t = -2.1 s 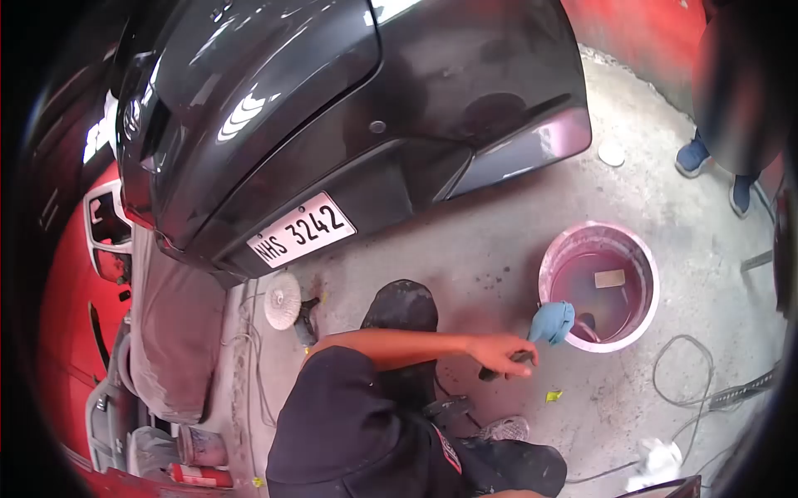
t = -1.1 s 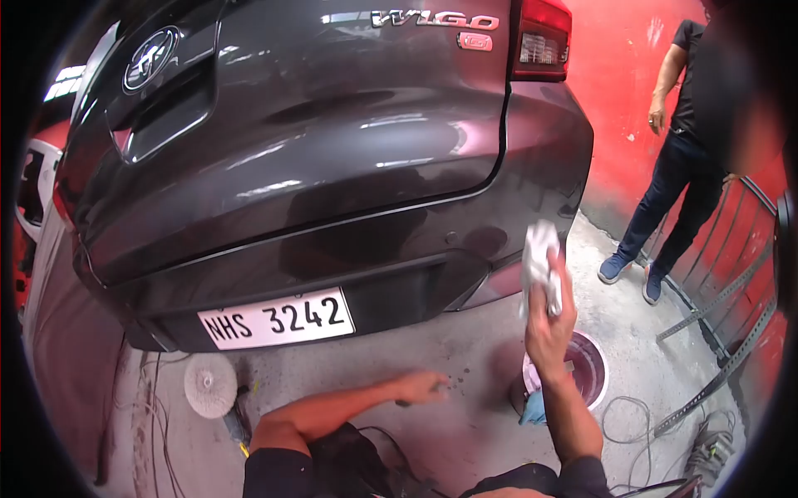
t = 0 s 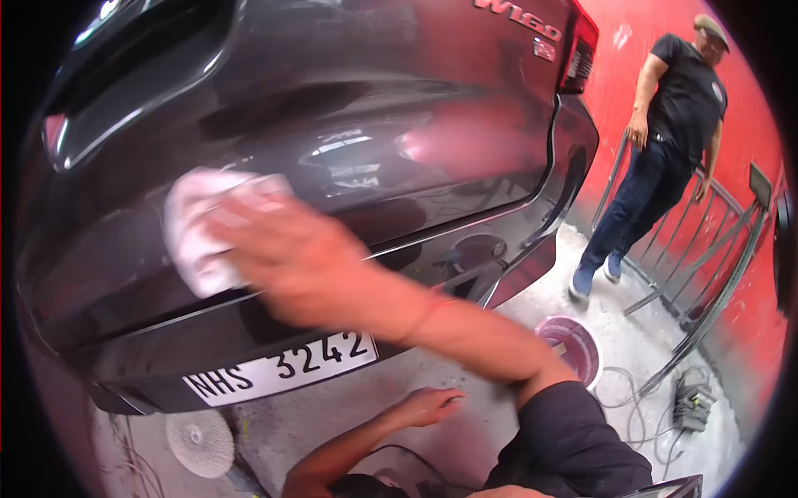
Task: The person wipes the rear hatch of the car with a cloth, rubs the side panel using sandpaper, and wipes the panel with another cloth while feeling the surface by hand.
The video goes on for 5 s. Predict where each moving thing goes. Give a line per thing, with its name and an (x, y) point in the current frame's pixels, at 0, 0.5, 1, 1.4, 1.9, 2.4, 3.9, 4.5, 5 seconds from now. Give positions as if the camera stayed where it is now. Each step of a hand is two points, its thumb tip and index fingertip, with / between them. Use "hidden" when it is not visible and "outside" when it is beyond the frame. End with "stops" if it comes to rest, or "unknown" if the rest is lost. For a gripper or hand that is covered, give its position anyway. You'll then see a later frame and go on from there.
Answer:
white cloth: (212, 227) (123, 254) (531, 133) (529, 134) (542, 112) (529, 164) (545, 132) (539, 166) (537, 169)
dark gray sandpaper piece: hidden hidden (394, 420) (421, 414) (430, 409) (431, 407) hidden hidden hidden
left hand: (454, 408)/(456, 399) (424, 421)/(425, 411) (405, 426)/(404, 418) (438, 417)/(436, 409) (449, 411)/(449, 403) (448, 410)/(448, 403) (393, 477)/(385, 470) (362, 446)/(353, 434) (366, 443)/(354, 430)
right hand: (270, 283)/(246, 249) (166, 311)/(144, 283) (514, 129)/(531, 115) (504, 126)/(535, 103) (502, 126)/(532, 109) (507, 155)/(534, 133) (545, 154)/(551, 122) (543, 148)/(537, 127) (542, 156)/(540, 135)

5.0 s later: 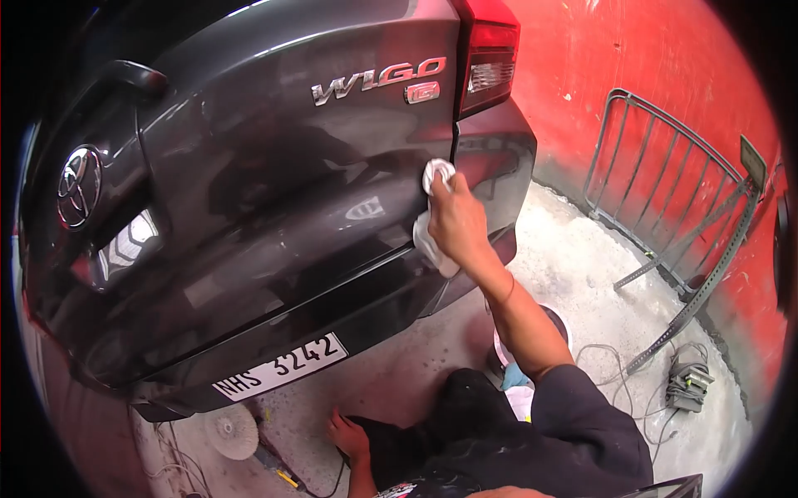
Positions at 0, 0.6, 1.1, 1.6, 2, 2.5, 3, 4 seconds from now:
white cloth: (434, 209) (441, 184) (437, 185) (439, 176) (439, 128) (441, 127) (299, 195) (413, 159)
right hand: (438, 195)/(436, 173) (443, 184)/(441, 158) (440, 185)/(437, 163) (439, 175)/(438, 152) (444, 117)/(446, 106) (446, 113)/(446, 96) (314, 208)/(300, 172) (407, 169)/(403, 151)

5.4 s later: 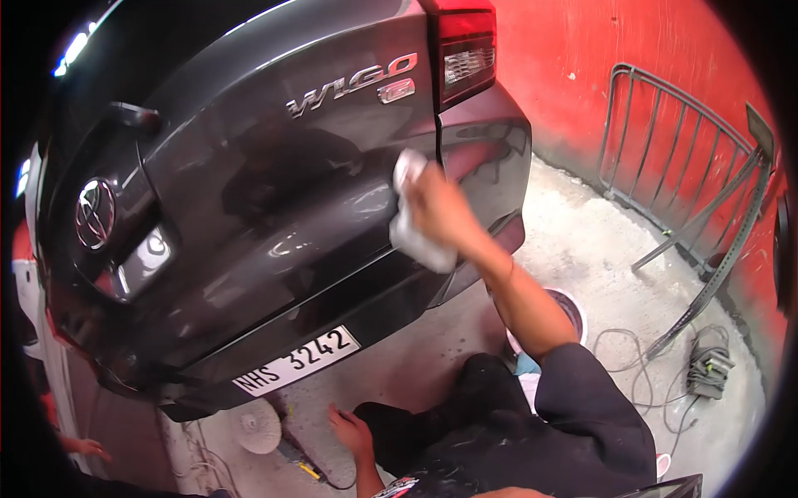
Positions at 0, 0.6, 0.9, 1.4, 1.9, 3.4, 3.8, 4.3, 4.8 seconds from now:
white cloth: (413, 212) (487, 242) (432, 196) (426, 216) (418, 177) (414, 197) (417, 190) (413, 201) (413, 209)
left hand: (350, 412)/(335, 407) (392, 436)/(369, 429) (403, 434)/(385, 426) stops
right hand: (410, 190)/(416, 180) (488, 241)/(479, 228) (429, 221)/(435, 186) (427, 236)/(429, 205) (418, 192)/(422, 160) (417, 183)/(421, 158) (422, 188)/(424, 162) (416, 188)/(418, 162) (416, 194)/(417, 166)

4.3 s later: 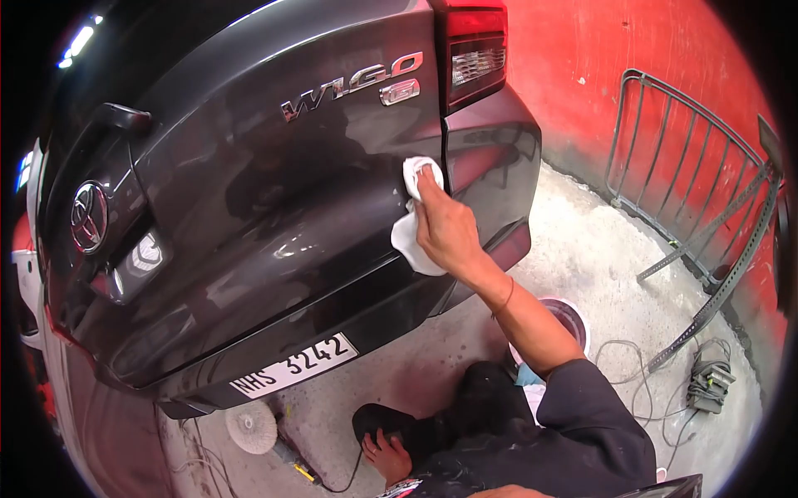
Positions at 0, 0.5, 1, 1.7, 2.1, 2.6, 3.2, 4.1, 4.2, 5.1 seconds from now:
white cloth: (415, 209) (415, 218) (412, 221) (416, 183) (391, 172) (420, 176) (411, 159) (372, 178) (340, 214) (408, 171)
right hand: (419, 196)/(421, 168) (419, 202)/(421, 173) (416, 201)/(416, 165) (414, 168)/(410, 134) (404, 166)/(403, 136) (421, 149)/(422, 123) (416, 137)/(417, 109) (376, 177)/(372, 136) (363, 190)/(355, 147) (411, 143)/(415, 113)

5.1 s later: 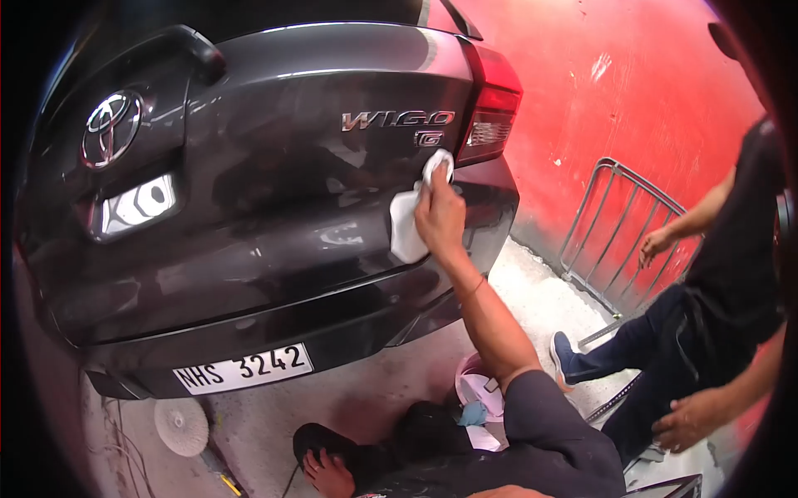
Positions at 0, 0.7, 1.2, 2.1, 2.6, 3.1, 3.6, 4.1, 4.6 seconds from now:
white cloth: (418, 205) (427, 209) (426, 207) (431, 192) (407, 364) (431, 336) (425, 173) (430, 173) (418, 189)
left hand: (337, 462)/(321, 452) (339, 453)/(324, 444) (340, 454)/(324, 445) (340, 458)/(322, 447) (337, 446)/(321, 432) (415, 314)/(426, 314) (421, 187)/(441, 170) (422, 190)/(443, 168) (410, 202)/(432, 179)
right hand: (427, 183)/(437, 160) (432, 197)/(445, 169) (435, 190)/(447, 166) (437, 182)/(449, 157) (408, 350)/(398, 331) (485, 361)/(488, 336) (514, 380)/(529, 369) (518, 371)/(531, 367) (518, 371)/(531, 367)

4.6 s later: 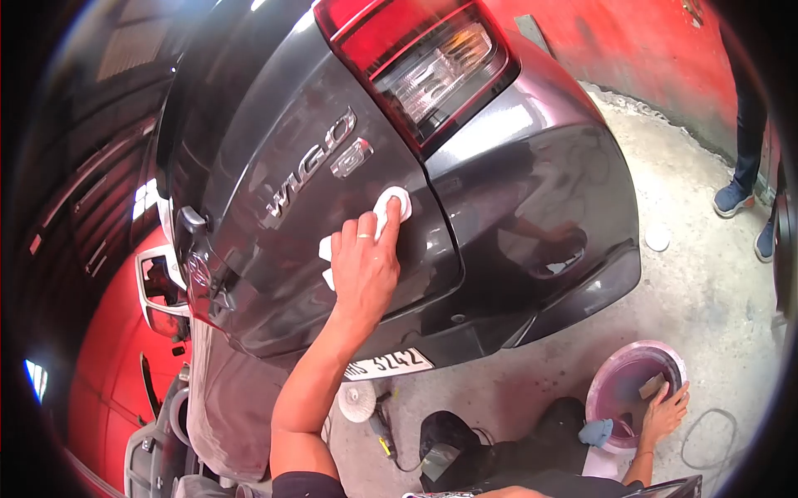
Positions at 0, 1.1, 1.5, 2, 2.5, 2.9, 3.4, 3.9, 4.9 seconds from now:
white cloth: (380, 217) (383, 253) (414, 258) (424, 266) (424, 266) (429, 283) (425, 276) (431, 287) (423, 262)
left hand: (381, 235)/(395, 193) (380, 281)/(401, 248) (416, 280)/(437, 247) (427, 290)/(441, 251) (427, 297)/(444, 258) (430, 302)/(446, 263) (429, 296)/(442, 257) (434, 302)/(447, 265) (441, 261)/(425, 257)

